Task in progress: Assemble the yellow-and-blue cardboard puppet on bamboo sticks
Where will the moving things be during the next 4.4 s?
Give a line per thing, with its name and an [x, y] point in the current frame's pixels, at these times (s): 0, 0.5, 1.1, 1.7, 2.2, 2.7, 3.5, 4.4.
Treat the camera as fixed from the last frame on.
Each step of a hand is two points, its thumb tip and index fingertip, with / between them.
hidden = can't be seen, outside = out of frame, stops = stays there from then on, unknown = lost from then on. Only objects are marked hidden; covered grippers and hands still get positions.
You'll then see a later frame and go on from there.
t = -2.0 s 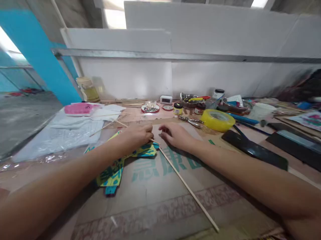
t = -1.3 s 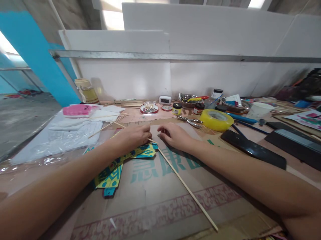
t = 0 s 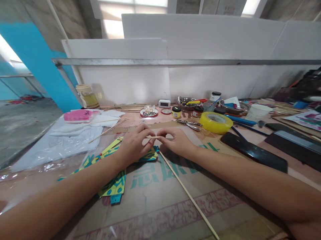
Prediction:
left hand: [154, 138]/[154, 137] [154, 139]/[153, 138] [152, 142]/[153, 141] [153, 144]/[153, 142] [153, 145]/[151, 145] [152, 142]/[153, 140] [150, 141]/[151, 142] [152, 142]/[152, 143]
right hand: [157, 138]/[156, 139] [157, 140]/[156, 140] [157, 144]/[157, 144] [158, 145]/[157, 145] [157, 145]/[156, 144] [158, 142]/[157, 142] [156, 141]/[156, 140] [156, 141]/[157, 141]

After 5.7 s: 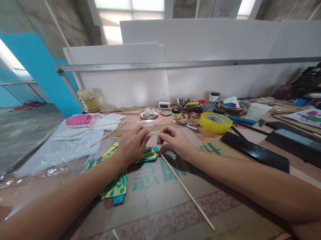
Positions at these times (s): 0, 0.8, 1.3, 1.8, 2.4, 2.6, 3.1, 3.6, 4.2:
yellow-and-blue cardboard puppet: [115, 179] [115, 179] [115, 179] [115, 179] [117, 164] [116, 179] [109, 191] [117, 202] [123, 211]
bamboo stick: [153, 134] [155, 135] [164, 116] [195, 131] [198, 144] [199, 149] [201, 159] [200, 162] [194, 160]
left hand: [150, 135]/[149, 137] [151, 136]/[150, 138] [151, 138]/[149, 136] [121, 161]/[143, 164] [139, 170]/[143, 161] [138, 162]/[144, 155] [144, 167]/[144, 156] [153, 153]/[152, 155] [156, 154]/[155, 155]
right hand: [158, 135]/[161, 137] [158, 134]/[162, 136] [186, 98]/[187, 98] [181, 100]/[188, 103] [157, 151]/[157, 152] [163, 147]/[162, 148] [162, 161]/[160, 162] [162, 154]/[163, 155] [161, 154]/[161, 156]

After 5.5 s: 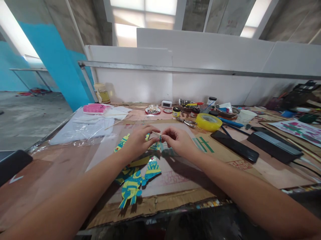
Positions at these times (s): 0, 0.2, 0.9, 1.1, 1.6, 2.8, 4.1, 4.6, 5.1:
yellow-and-blue cardboard puppet: [136, 171] [136, 171] [136, 169] [137, 170] [137, 170] [138, 173] [145, 175] [145, 176] [146, 179]
left hand: [160, 139]/[160, 134] [159, 139]/[159, 136] [159, 139]/[158, 139] [160, 139]/[159, 141] [159, 140]/[158, 142] [161, 139]/[160, 139] [159, 137]/[159, 141] [160, 137]/[159, 141] [160, 139]/[158, 144]

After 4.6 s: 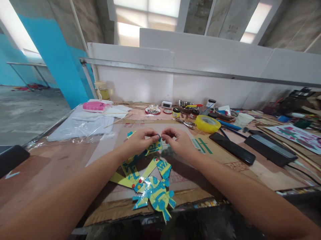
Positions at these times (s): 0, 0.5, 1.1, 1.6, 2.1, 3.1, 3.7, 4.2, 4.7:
yellow-and-blue cardboard puppet: [144, 175] [145, 177] [147, 176] [147, 176] [146, 174] [148, 174] [148, 172] [148, 168] [147, 167]
metal pliers: [187, 123] [187, 123] [187, 123] [187, 123] [187, 123] [187, 123] [187, 123] [180, 118] hidden
right hand: [163, 136]/[162, 138] [164, 139]/[162, 140] [162, 137]/[162, 138] [163, 136]/[162, 137] [162, 136]/[161, 138] [162, 137]/[160, 138] [169, 134]/[168, 131] [185, 122]/[185, 122] unknown

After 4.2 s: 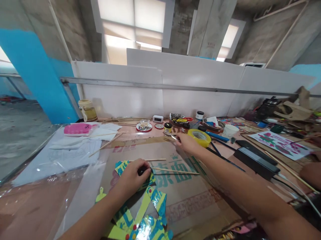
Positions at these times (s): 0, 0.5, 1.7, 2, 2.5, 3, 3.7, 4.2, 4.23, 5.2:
yellow-and-blue cardboard puppet: [141, 207] [140, 205] [133, 216] [134, 217] [137, 217] [137, 215] [137, 216] [131, 214] stops

